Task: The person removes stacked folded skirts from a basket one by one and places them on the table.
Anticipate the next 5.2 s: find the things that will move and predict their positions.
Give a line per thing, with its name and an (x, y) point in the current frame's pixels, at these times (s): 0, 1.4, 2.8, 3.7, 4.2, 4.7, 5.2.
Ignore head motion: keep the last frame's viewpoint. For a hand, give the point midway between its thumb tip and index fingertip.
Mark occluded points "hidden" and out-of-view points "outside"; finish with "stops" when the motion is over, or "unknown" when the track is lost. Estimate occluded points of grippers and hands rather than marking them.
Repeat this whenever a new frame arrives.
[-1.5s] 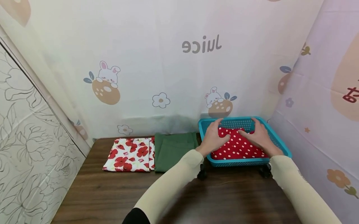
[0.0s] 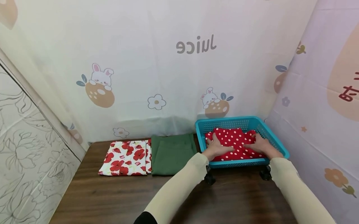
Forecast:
red polka-dot folded skirt: (233, 145) (233, 146) (239, 143) (230, 138) (207, 144) (191, 158) (178, 182)
left hand: (230, 141) (231, 146) (229, 141) (218, 136) (197, 140) (182, 153) (168, 174)
right hand: (256, 142) (252, 148) (259, 140) (254, 134) (232, 140) (213, 152) (201, 177)

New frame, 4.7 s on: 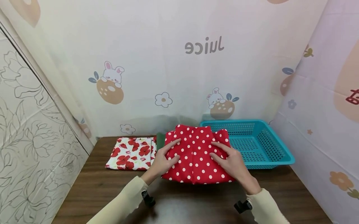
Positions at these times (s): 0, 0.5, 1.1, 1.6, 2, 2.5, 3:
red polka-dot folded skirt: (196, 154) (182, 177) (181, 194) (180, 193) (178, 189) stops
left hand: (186, 150) (172, 170) (171, 190) (169, 191) stops
right hand: (217, 151) (205, 175) (204, 192) (204, 190) stops

